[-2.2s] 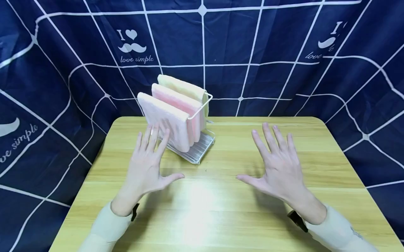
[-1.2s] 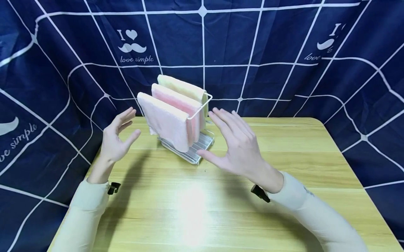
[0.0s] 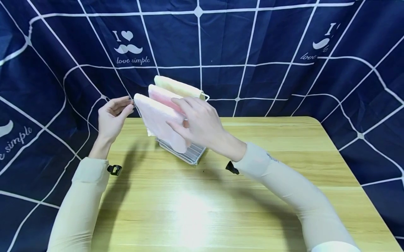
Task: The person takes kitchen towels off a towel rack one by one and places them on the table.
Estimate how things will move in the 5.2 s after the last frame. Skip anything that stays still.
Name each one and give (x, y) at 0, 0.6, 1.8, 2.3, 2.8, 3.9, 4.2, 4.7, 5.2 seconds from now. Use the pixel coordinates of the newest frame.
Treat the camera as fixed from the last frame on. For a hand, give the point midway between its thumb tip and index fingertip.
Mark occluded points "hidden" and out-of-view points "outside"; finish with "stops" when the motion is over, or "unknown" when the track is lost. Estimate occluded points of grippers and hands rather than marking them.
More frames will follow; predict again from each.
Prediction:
light pink towel: (162, 122) (162, 122) (161, 122) (160, 122) (159, 121) (160, 116) (161, 116) (173, 111) (201, 105)
left hand: (135, 102) (141, 102) (144, 100) (144, 101) (143, 100) (141, 103) (141, 103) (143, 100) (145, 100)
right hand: (175, 111) (168, 110) (169, 109) (167, 108) (168, 105) (174, 93) (179, 89) (194, 80) (225, 71)

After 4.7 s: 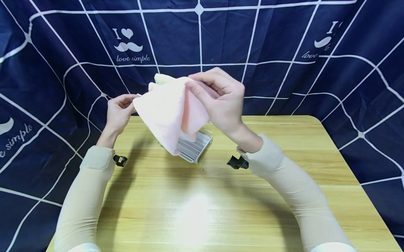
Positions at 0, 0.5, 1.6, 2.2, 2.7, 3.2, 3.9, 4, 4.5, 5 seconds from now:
light pink towel: (174, 111) (202, 104) (245, 119) (237, 131) (233, 141) (232, 140) (235, 138) (235, 138) (234, 134) (234, 133)
right hand: (195, 80) (226, 70) (267, 90) (254, 109) (247, 122) (246, 125) (247, 120) (247, 119) (246, 114) (245, 115)

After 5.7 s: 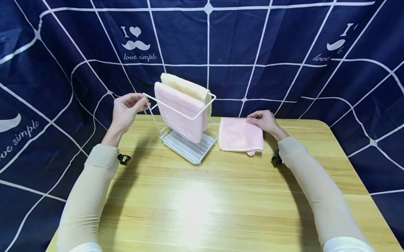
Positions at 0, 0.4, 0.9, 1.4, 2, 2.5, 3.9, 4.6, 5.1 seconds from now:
right hand: (255, 118) (260, 115) (259, 111) (254, 104) (242, 92) (221, 84) (187, 90) (188, 99) (189, 98)

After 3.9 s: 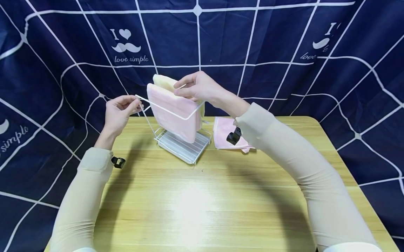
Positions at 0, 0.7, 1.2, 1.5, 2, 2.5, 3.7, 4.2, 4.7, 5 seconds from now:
pink towel: (174, 113) (173, 115) (173, 114) (173, 114) (173, 113) (174, 113) (178, 93) (184, 81) (193, 69) (209, 72)
right hand: (179, 91) (181, 99) (181, 98) (181, 97) (181, 95) (183, 92) (190, 72) (201, 59) (216, 43) (228, 36)

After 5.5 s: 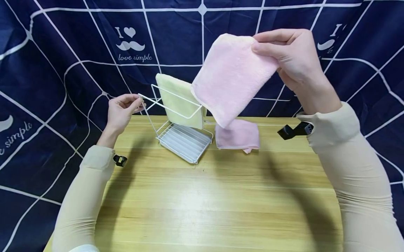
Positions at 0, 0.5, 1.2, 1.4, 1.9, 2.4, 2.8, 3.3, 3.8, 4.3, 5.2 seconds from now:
pink towel: (233, 77) (250, 84) (272, 102) (272, 111) hidden hidden (293, 138) (290, 151) (283, 151) (286, 150) (284, 140)
right hand: (259, 42) (281, 48) (299, 70) (299, 80) (299, 100) (309, 108) (317, 113) (312, 127) (307, 129) (308, 126) (296, 115)

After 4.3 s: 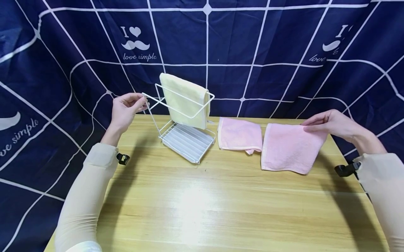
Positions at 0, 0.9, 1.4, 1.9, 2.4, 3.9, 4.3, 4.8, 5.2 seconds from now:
pink towel: (292, 148) (290, 138) (286, 136) (283, 144) stops
right hand: (312, 127) (299, 116) (295, 117) (295, 116) (295, 110) (248, 89) (228, 84) (210, 80) (201, 77)

